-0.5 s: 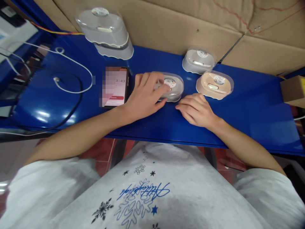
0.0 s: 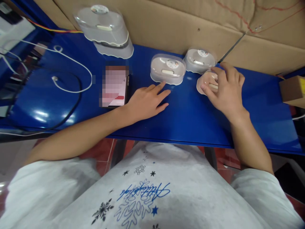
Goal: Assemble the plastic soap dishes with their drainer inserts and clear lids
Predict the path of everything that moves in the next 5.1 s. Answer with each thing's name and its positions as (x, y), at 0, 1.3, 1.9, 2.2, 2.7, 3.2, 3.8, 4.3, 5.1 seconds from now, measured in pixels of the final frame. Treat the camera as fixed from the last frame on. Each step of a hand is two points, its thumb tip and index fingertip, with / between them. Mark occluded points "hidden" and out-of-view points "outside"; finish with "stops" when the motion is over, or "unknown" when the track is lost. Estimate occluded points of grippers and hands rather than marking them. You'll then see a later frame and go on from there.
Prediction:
peach slotted soap dish insert: (210, 85) (182, 117) (179, 112) (178, 111) (178, 98) (182, 94) (181, 95) (181, 115) (177, 106)
clear lid of peach dish: (213, 80) (192, 83) (199, 82) stops
cream base tray of peach dish: (213, 87) (182, 117) (180, 110) (179, 109) (181, 116) (179, 130) (179, 127) (182, 125) (175, 107)
left hand: (165, 102)/(168, 93) (172, 122)/(177, 115) (171, 124)/(183, 104) (173, 120)/(184, 102) (169, 118)/(179, 113) (169, 139)/(167, 137) (171, 134)/(187, 127) (172, 121)/(189, 120) (169, 120)/(178, 99)
right hand: (201, 86)/(211, 69) (198, 93)/(190, 81) (182, 119)/(174, 99) (179, 119)/(173, 98) (187, 105)/(179, 97) (183, 108)/(179, 98) (185, 109)/(180, 100) (178, 128)/(174, 118) (191, 97)/(191, 82)

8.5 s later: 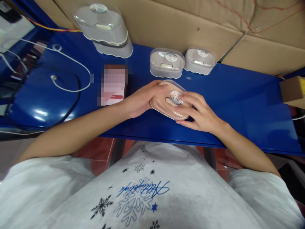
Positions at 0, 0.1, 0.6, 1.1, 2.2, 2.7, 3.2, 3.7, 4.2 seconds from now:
peach slotted soap dish insert: (170, 102) (170, 101) (180, 97) (179, 97) (182, 88) (178, 96) (172, 96) stops
clear lid of peach dish: (172, 98) (172, 97) (181, 99) (180, 99) (182, 100) (179, 94) (172, 93) (173, 95) (170, 94)
right hand: (178, 125)/(173, 111) (179, 125)/(176, 106) (190, 105)/(187, 83) (194, 104)/(188, 82) (189, 114)/(196, 79) (197, 91)/(186, 86) (185, 102)/(186, 84) (181, 110)/(181, 85) (186, 88)/(185, 67)

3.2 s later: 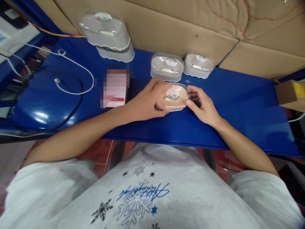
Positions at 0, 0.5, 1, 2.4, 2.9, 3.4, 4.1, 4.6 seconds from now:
peach slotted soap dish insert: (173, 99) (173, 101) (171, 100) (152, 77) (149, 64) (151, 69) stops
clear lid of peach dish: (173, 95) (173, 98) (171, 96) (151, 74) (148, 61) (151, 65) stops
grey slotted soap dish insert: (167, 69) (167, 69) (167, 69) (184, 79) (179, 86) (177, 101) (175, 102) (177, 104)
clear lid of grey dish: (168, 64) (168, 64) (168, 64) (184, 82) (180, 88) (178, 98) (175, 99) (178, 101)
cream base tray of grey dish: (167, 70) (167, 70) (167, 70) (184, 77) (179, 84) (174, 100) (173, 101) (174, 103)
left hand: (168, 113)/(173, 88) (171, 116)/(173, 92) (165, 112)/(164, 94) (147, 83)/(154, 58) (158, 89)/(165, 57) (174, 118)/(177, 86) (160, 109)/(153, 76) (174, 120)/(178, 90)
right hand: (185, 104)/(185, 87) (181, 112)/(181, 88) (186, 91)/(185, 71) (183, 102)/(191, 67) (181, 106)/(187, 83) (175, 118)/(175, 93) (175, 117)/(175, 92) (178, 119)/(177, 93)

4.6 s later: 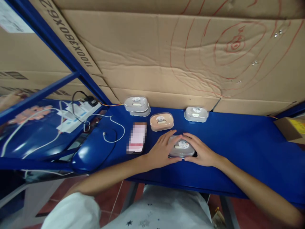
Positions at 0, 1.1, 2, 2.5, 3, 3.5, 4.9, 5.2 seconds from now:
grey slotted soap dish insert: (181, 148) (180, 147) (182, 140) (185, 140) (181, 146) (181, 150) (180, 143) (180, 143)
clear lid of grey dish: (182, 146) (189, 127) (189, 127) (189, 127) (189, 127) (191, 127) (180, 140) (180, 140)
cream base tray of grey dish: (179, 147) (179, 147) (185, 167) (185, 165) (181, 148) (181, 150) (178, 143) (179, 143)
left hand: (181, 161)/(181, 136) (174, 159)/(176, 137) (178, 181)/(179, 168) (179, 186)/(187, 162) (176, 158)/(177, 134) (174, 161)/(178, 140) (176, 156)/(176, 132) (176, 156)/(176, 132)
right hand: (184, 159)/(181, 137) (185, 163)/(179, 148) (188, 162)/(182, 146) (189, 152)/(184, 145) (186, 158)/(181, 152) (196, 138)/(196, 124) (189, 153)/(183, 138) (191, 153)/(184, 137)

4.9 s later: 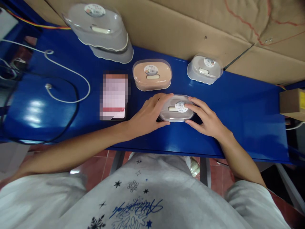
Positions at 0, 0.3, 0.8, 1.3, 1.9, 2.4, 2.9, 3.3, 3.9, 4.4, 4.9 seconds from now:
grey slotted soap dish insert: (176, 109) (176, 110) (176, 109) (173, 107) (160, 89) (157, 89) stops
clear lid of grey dish: (177, 107) (177, 106) (177, 106) (174, 104) (161, 85) (159, 86) stops
cream base tray of grey dish: (173, 109) (175, 110) (173, 109) (170, 107) (156, 89) stops
light grey slotted soap dish insert: (204, 71) (204, 71) (204, 71) (204, 71) (202, 73) (188, 113) (185, 123) (185, 119) (188, 116) (195, 99) (199, 98)
clear lid of light grey dish: (206, 66) (206, 66) (206, 66) (206, 66) (205, 68) (202, 91) (200, 86) (206, 77) stops
cream base tray of light grey dish: (204, 71) (204, 71) (204, 71) (204, 71) (203, 74) (188, 113) (185, 123) (185, 119) (178, 127) (182, 126) (178, 124)
left hand: (169, 124)/(174, 95) (169, 124)/(174, 95) (169, 123)/(175, 96) (165, 119)/(174, 96) (157, 104)/(168, 86) (171, 130)/(182, 124) (171, 131)/(181, 117) (171, 129)/(179, 111) (169, 131)/(178, 107) (170, 134)/(170, 131) (168, 112)/(166, 115)
right hand: (186, 122)/(184, 104) (188, 122)/(184, 103) (186, 122)/(183, 104) (183, 122)/(182, 101) (197, 86)/(203, 68) (201, 107)/(202, 90) (197, 111)/(194, 92) (184, 131)/(179, 112) (188, 128)/(184, 113) (193, 111)/(192, 99) (179, 138)/(173, 122)

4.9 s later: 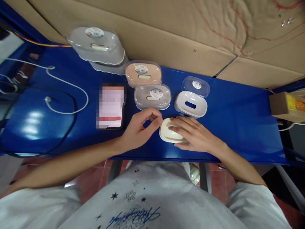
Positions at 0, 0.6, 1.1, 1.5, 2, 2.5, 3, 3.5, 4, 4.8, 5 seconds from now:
light grey slotted soap dish insert: (191, 105) (190, 104) (171, 120) (169, 123) (169, 125) (168, 122) (169, 122) stops
clear lid of light grey dish: (196, 86) (196, 86) (196, 86) (196, 86) (196, 85) (196, 94) (171, 120) (172, 119) (171, 124) stops
cream base tray of light grey dish: (173, 130) (169, 127) (159, 130) (167, 127) (169, 125) stops
left hand: (163, 119)/(161, 122) (157, 107)/(172, 123) (159, 109)/(174, 115) (162, 114)/(171, 117) (159, 112)/(166, 113) (157, 108)/(167, 109) (154, 109)/(172, 113) (153, 108)/(176, 114) (152, 113)/(177, 115) (155, 110)/(175, 115) (158, 109)/(175, 113)
right hand: (176, 144)/(169, 128) (185, 124)/(182, 105) (174, 136)/(170, 123) (171, 144)/(165, 128) (193, 105)/(197, 87) (194, 106)/(197, 92) (179, 138)/(177, 119) (181, 139)/(178, 119) (181, 144)/(179, 126) (178, 141)/(176, 125) (176, 142)/(176, 122)

